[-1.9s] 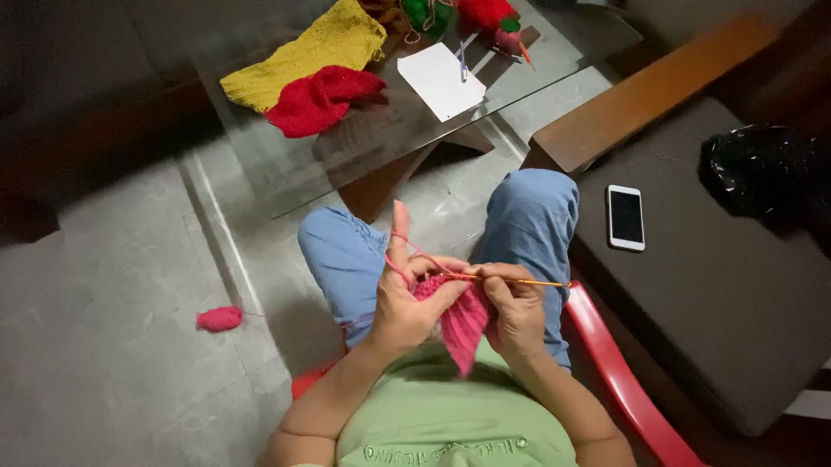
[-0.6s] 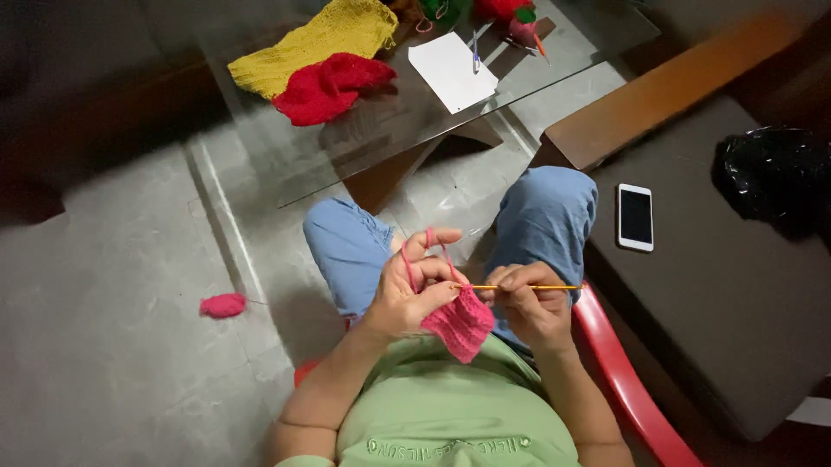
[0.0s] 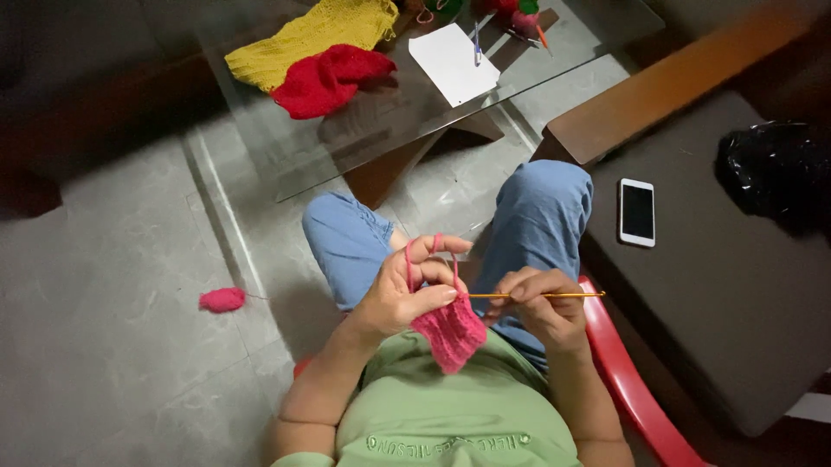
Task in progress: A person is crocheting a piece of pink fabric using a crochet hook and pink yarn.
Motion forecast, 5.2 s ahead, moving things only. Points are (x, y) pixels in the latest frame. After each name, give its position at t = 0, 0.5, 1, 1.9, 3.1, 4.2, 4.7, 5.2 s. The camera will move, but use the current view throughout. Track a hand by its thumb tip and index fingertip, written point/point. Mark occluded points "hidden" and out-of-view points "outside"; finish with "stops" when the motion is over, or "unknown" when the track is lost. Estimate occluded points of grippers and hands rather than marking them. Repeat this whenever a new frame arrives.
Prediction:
pink crocheted fabric piece: (451, 331) (449, 332) (441, 315) (444, 332) (469, 312) (446, 299) (457, 322) (457, 332)
golden-orange crochet hook: (532, 296) (532, 303) (521, 327) (538, 310) (511, 273) (487, 293) (534, 291) (530, 282)
left hand: (457, 293)/(466, 240) (455, 298)/(469, 249) (450, 297)/(468, 248) (458, 314)/(467, 240) (477, 289)/(439, 210) (471, 297)/(424, 211) (463, 309)/(441, 212) (466, 313)/(465, 229)
right hand: (531, 298)/(519, 299) (520, 306)/(512, 305) (518, 329)/(503, 331) (518, 318)/(513, 316) (510, 268)/(497, 270) (476, 289)/(464, 285) (534, 294)/(513, 288) (537, 283)/(516, 284)

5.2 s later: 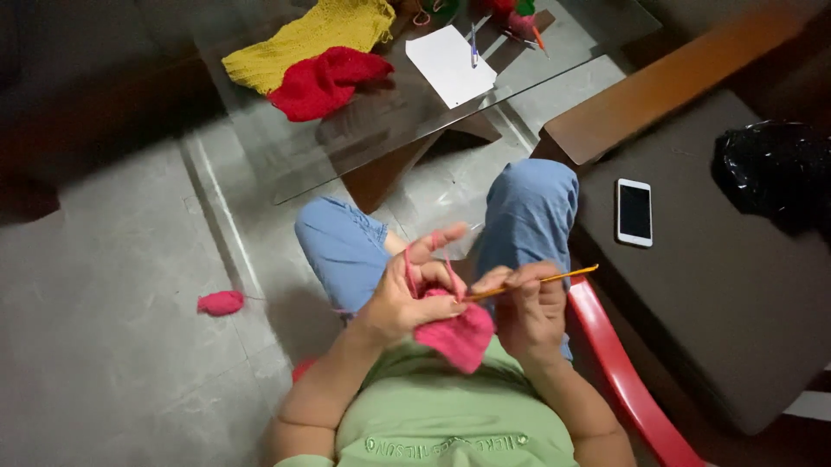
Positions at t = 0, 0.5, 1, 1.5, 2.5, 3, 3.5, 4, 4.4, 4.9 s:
pink crocheted fabric piece: (457, 333) (459, 288) (466, 312) (465, 315) (450, 306) (465, 308) (473, 327) (453, 300) (455, 321) (457, 327)
golden-orange crochet hook: (530, 283) (502, 314) (534, 276) (539, 277) (492, 308) (546, 302) (534, 287) (505, 312) (521, 297) (552, 291)
left hand: (466, 314)/(465, 230) (463, 298)/(434, 209) (458, 308)/(456, 239) (453, 304)/(456, 241) (465, 305)/(451, 231) (449, 291)/(453, 257) (431, 316)/(450, 284) (460, 289)/(388, 208) (459, 316)/(431, 208) (460, 317)/(447, 207)
right hand: (537, 283)/(516, 285) (482, 303)/(480, 299) (545, 275)/(524, 272) (546, 278)/(525, 275) (478, 304)/(473, 299) (546, 303)/(520, 297) (540, 287)/(523, 286) (483, 302)/(479, 301) (522, 296)/(501, 294) (566, 297)/(537, 288)

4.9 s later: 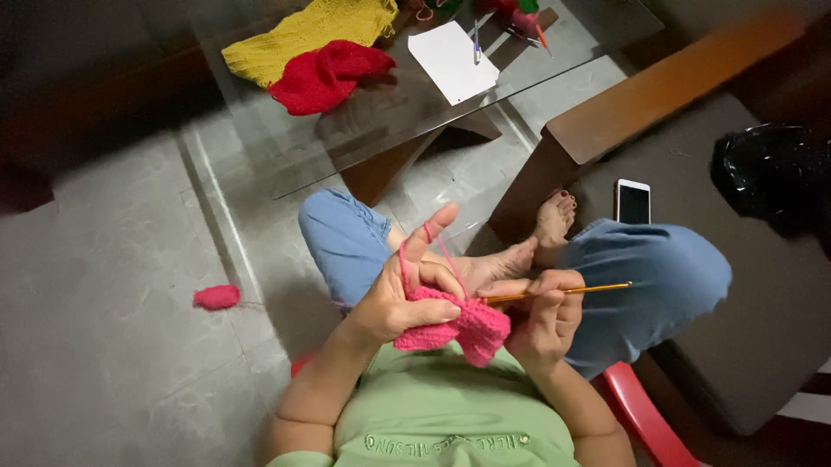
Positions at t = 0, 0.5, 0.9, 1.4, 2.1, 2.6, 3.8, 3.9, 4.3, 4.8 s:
pink crocheted fabric piece: (458, 327) (464, 333) (465, 327) (461, 321) (466, 307) (465, 312) (464, 314) (468, 312) (468, 318) (466, 328)
golden-orange crochet hook: (554, 292) (545, 287) (541, 295) (549, 288) (507, 283) (509, 285) (508, 295) (504, 288) (506, 294) (551, 294)
left hand: (462, 317)/(450, 206) (464, 316)/(455, 213) (470, 313)/(442, 210) (464, 301)/(434, 208) (476, 299)/(427, 207) (439, 256)/(421, 197) (479, 314)/(437, 213) (483, 314)/(424, 216) (474, 317)/(436, 217) (464, 303)/(454, 219)
right hand: (569, 298)/(539, 289) (561, 286)/(536, 284) (550, 300)/(528, 292) (555, 294)/(537, 288) (502, 283)/(496, 275) (513, 281)/(501, 279) (498, 293)/(492, 286) (496, 289)/(490, 282) (507, 293)/(490, 289) (560, 296)/(537, 290)

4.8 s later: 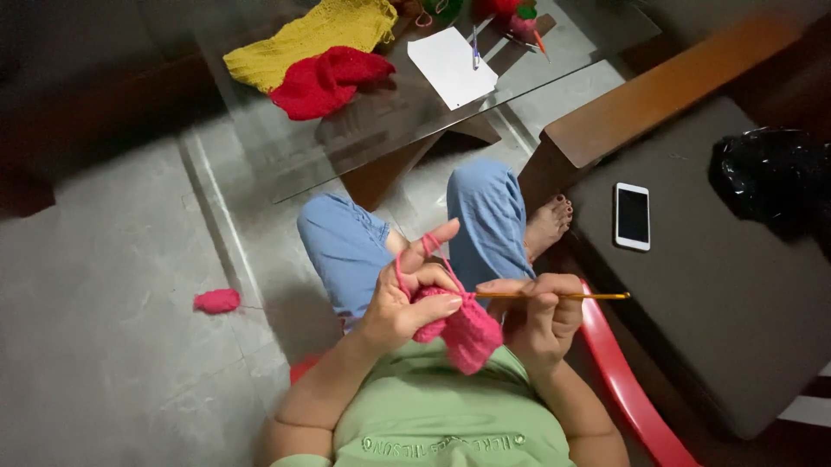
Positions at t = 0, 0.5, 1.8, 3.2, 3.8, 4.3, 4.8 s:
pink crocheted fabric piece: (465, 330) (466, 330) (446, 326) (469, 312) (462, 317) (467, 326) (461, 321)
golden-orange crochet hook: (549, 296) (542, 298) (550, 309) (524, 304) (540, 284) (536, 277) (540, 284)
left hand: (462, 305)/(453, 222) (462, 303)/(457, 226) (458, 307)/(460, 239) (482, 308)/(457, 220) (464, 305)/(466, 242) (469, 312)/(460, 226) (463, 306)/(464, 232)
right hand: (558, 298)/(536, 292) (546, 302)/(525, 294) (549, 308)/(529, 303) (524, 307)/(508, 300) (556, 285)/(535, 280) (555, 277)/(536, 274) (551, 286)/(531, 282)

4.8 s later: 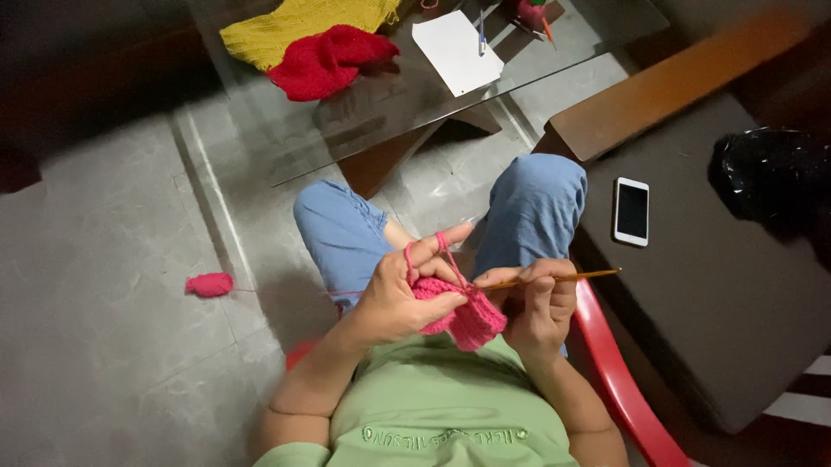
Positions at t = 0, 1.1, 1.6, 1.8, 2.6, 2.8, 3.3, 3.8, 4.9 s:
pink crocheted fabric piece: (464, 314) (443, 316) (465, 321) (463, 320) (463, 309) (468, 296) (464, 307) (458, 327) (486, 355)
golden-orange crochet hook: (544, 279) (506, 318) (555, 311) (511, 307) (511, 311) (496, 302) (552, 315) (554, 292) (533, 301)
left hand: (465, 298)/(470, 224) (465, 308)/(465, 232) (461, 295)/(466, 259) (484, 309)/(486, 266) (479, 298)/(459, 225) (477, 295)/(459, 224) (466, 294)/(460, 223) (468, 302)/(479, 255) (440, 330)/(410, 315)
right hand: (555, 281)/(535, 276) (493, 331)/(487, 309) (559, 319)/(531, 305) (500, 313)/(491, 301) (488, 314)/(488, 303) (486, 307)/(479, 305) (551, 316)/(529, 298) (568, 295)/(547, 291) (543, 287)/(525, 292)

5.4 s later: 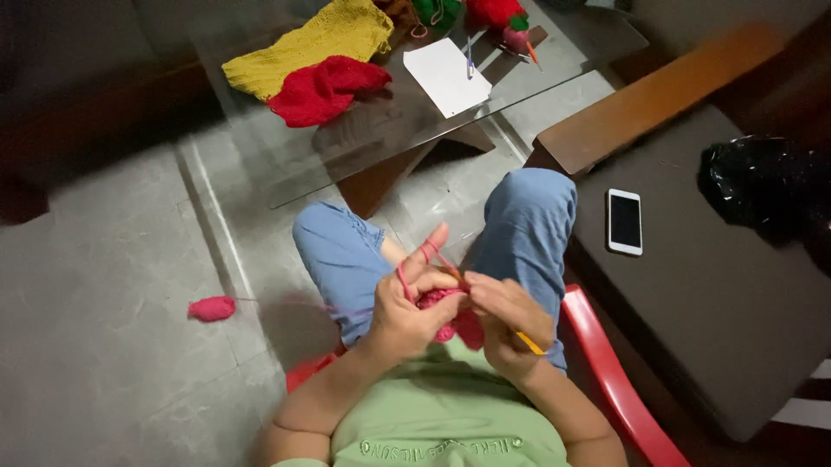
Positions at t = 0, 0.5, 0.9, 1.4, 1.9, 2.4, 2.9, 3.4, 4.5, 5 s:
pink crocheted fabric piece: (453, 315) (452, 320) (423, 334) (460, 313) (444, 333) (422, 350) (421, 350) (465, 316) (407, 283) (413, 284)
golden-orange crochet hook: (493, 309) (523, 309) (527, 306) (516, 283) (525, 281) (528, 310) (516, 292) (512, 287) (441, 220) (451, 221)
left hand: (472, 322)/(448, 230) (458, 308)/(449, 237) (434, 312)/(452, 271) (476, 302)/(474, 255) (460, 305)/(469, 262) (442, 319)/(473, 281) (436, 317)/(461, 284) (483, 310)/(475, 251) (392, 236)/(400, 242) (403, 234)/(405, 242)
right hand: (472, 302)/(470, 297) (524, 317)/(510, 305) (540, 306)/(518, 303) (524, 280)/(509, 279) (534, 276)/(517, 276) (540, 317)/(521, 310) (531, 287)/(516, 288) (520, 288)/(506, 284) unknown

